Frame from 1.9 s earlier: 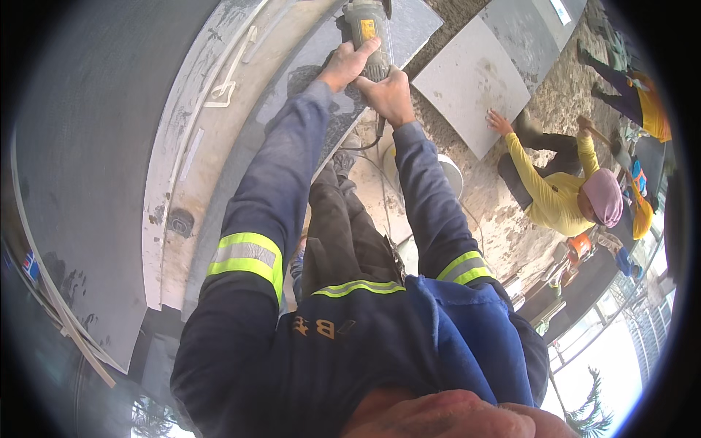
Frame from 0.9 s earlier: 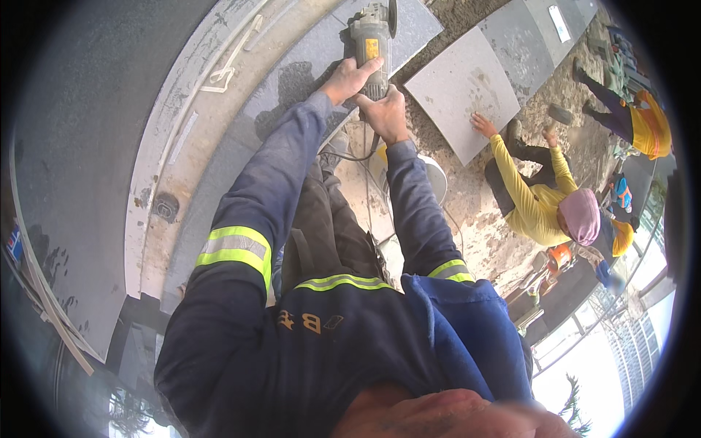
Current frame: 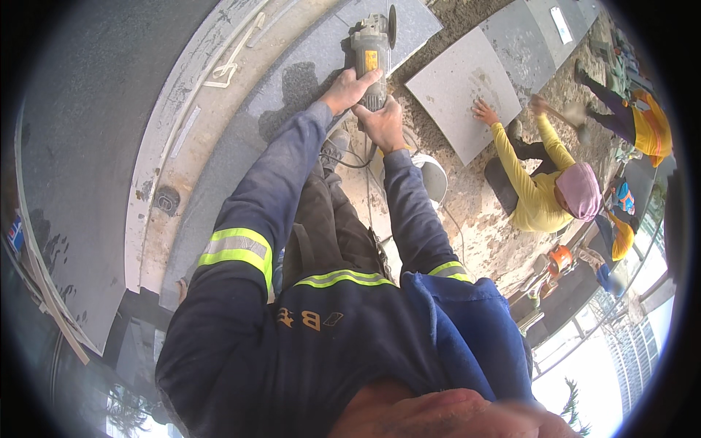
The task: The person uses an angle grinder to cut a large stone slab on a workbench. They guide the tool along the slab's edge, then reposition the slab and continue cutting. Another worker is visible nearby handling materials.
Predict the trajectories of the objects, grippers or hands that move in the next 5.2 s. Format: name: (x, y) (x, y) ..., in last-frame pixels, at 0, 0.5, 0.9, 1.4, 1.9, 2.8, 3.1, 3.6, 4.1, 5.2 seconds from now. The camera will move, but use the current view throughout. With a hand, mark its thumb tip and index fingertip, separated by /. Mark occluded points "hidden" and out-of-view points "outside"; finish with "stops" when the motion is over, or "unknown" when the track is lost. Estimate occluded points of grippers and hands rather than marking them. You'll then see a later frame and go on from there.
gray angle grinder with yellow label: (371, 60) (371, 71) (370, 77) (369, 84) (372, 91) (371, 102) (370, 117) (372, 5) outside outside
left hand: (378, 72)/(371, 78) (379, 84)/(372, 89) (376, 90)/(371, 92) (375, 97)/(370, 99) (378, 106)/(373, 107) (377, 116)/(371, 116) (375, 133)/(371, 130) (385, 18)/(381, 22) outside outside
right hand: (356, 108)/(370, 110) (356, 119)/(370, 120) (356, 123)/(369, 123) (354, 131)/(368, 128) (355, 138)/(370, 137) (355, 150)/(368, 149) (354, 170)/(370, 163) (365, 63)/(395, 39) (362, 21)/outside (360, 24)/outside

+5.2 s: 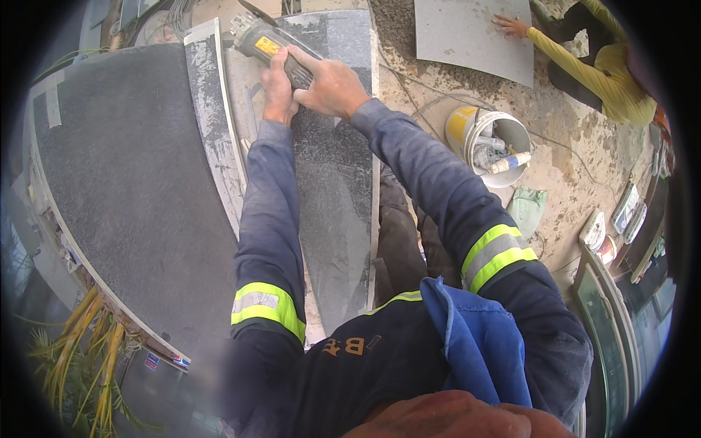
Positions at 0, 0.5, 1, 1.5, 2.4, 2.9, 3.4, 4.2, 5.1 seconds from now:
gray angle grinder with yellow label: (271, 47) (272, 47) (279, 51) (275, 51) (279, 53) stops
left hand: (279, 51)/(290, 48) (279, 50)/(293, 48) (286, 55)/(298, 51) (317, 146)/(285, 139) stops
right hand: (302, 93)/(291, 48) (301, 91)/(293, 48) (312, 96)/(301, 51) (308, 95)/(295, 50) (307, 95)/(297, 51) (323, 105)/(309, 58) (311, 95)/(299, 51) (309, 96)/(298, 53) (314, 99)/(301, 54)

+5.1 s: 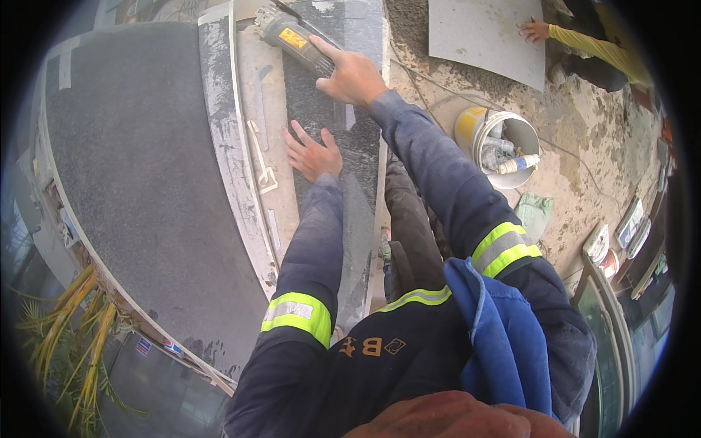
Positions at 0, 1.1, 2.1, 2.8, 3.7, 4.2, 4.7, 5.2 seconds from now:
gray angle grinder with yellow label: (295, 38) (305, 44) (314, 52) (305, 48) (319, 58) (317, 56) (311, 49) (316, 54)
right hand: (324, 82)/(313, 37) (336, 90)/(325, 44) (345, 100)/(334, 52) (333, 93)/(322, 46) (349, 107)/(338, 58) (347, 103)/(336, 56) (339, 94)/(329, 47) (345, 102)/(334, 53)

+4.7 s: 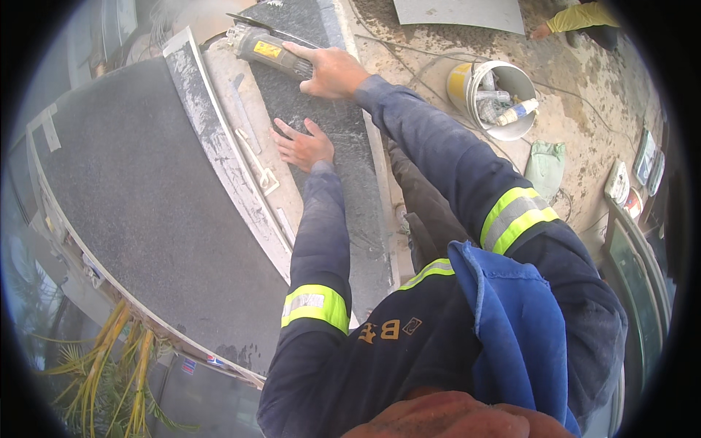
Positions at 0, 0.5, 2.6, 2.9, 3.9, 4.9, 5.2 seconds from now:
gray angle grinder with yellow label: (269, 49) (275, 53) (293, 63) (286, 57) (283, 53) (284, 56) (298, 60)
right hand: (309, 83)/(286, 43) (316, 89)/(292, 46) (331, 101)/(308, 57) (329, 98)/(306, 53) (320, 91)/(298, 48) (326, 94)/(303, 50) (340, 102)/(317, 56)

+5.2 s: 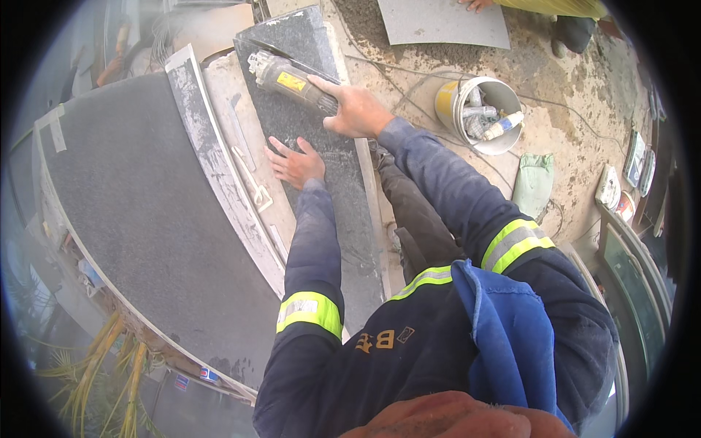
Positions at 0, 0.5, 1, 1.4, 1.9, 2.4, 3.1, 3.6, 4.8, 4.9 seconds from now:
gray angle grinder with yellow label: (292, 80) (281, 76) (286, 77) (292, 80) (283, 75) (296, 82) (304, 86) (290, 77) (311, 91) (312, 92)
right hand: (331, 120)/(310, 76) (321, 113)/(302, 71) (324, 114)/(305, 72) (329, 117)/(309, 74) (320, 111)/(300, 70) (335, 121)/(315, 78) (345, 125)/(323, 83) (328, 116)/(308, 75) (349, 130)/(327, 86) (351, 131)/(329, 87)

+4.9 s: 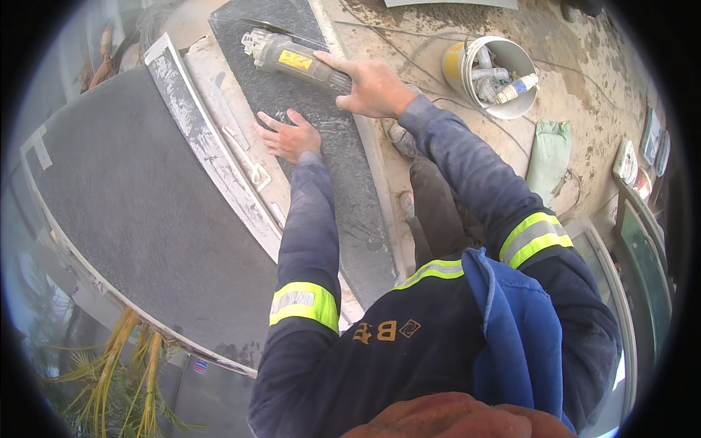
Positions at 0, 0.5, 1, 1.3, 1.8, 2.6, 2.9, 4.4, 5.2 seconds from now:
gray angle grinder with yellow label: (296, 59) (279, 52) (295, 58) (283, 54) (300, 60) (289, 56) (306, 60) (295, 56) (309, 62)
right hand: (344, 97)/(314, 52) (326, 87)/(296, 45) (344, 96)/(314, 52) (331, 89)/(300, 46) (348, 98)/(319, 53) (334, 92)/(306, 50) (354, 101)/(323, 55) (344, 94)/(313, 51) (355, 100)/(326, 59)

